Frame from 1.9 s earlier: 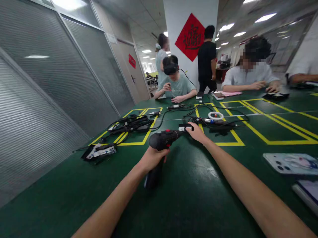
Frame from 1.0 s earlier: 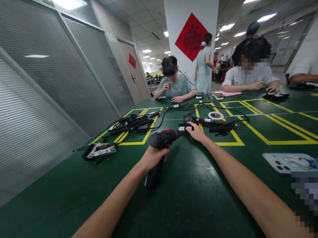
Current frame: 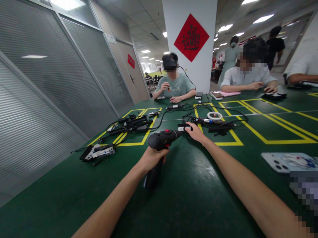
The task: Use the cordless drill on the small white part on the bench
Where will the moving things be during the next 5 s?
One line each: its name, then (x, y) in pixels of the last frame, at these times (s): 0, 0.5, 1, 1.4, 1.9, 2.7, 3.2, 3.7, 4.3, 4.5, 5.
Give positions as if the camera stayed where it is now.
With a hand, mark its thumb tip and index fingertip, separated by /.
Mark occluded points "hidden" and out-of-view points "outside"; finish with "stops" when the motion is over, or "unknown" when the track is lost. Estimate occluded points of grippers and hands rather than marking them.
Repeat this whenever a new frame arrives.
left hand: (170, 150)/(170, 149) (169, 150)/(170, 149) (169, 150)/(170, 141) (169, 151)/(170, 148) (169, 150)/(169, 148) (170, 151)/(172, 145) stops

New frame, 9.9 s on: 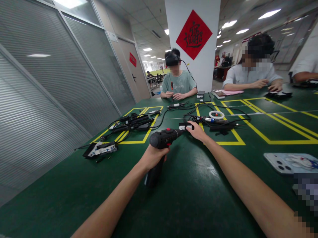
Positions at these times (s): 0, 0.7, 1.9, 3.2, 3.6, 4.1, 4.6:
black and red cordless drill: (161, 140) (161, 141) (162, 140) (161, 141) (162, 151) (186, 186) (190, 190)
left hand: (171, 150)/(172, 145) (170, 150)/(171, 142) (171, 151)/(172, 141) (170, 150)/(171, 145) (168, 160)/(170, 155) (180, 201)/(190, 167) (181, 208)/(196, 172)

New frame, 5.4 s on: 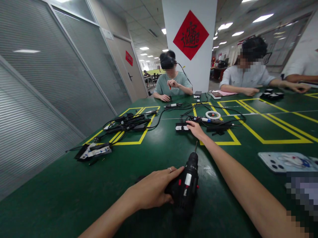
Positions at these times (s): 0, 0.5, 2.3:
left hand: (171, 199)/(187, 167) (171, 153)/(173, 135) (183, 131)/(182, 126)

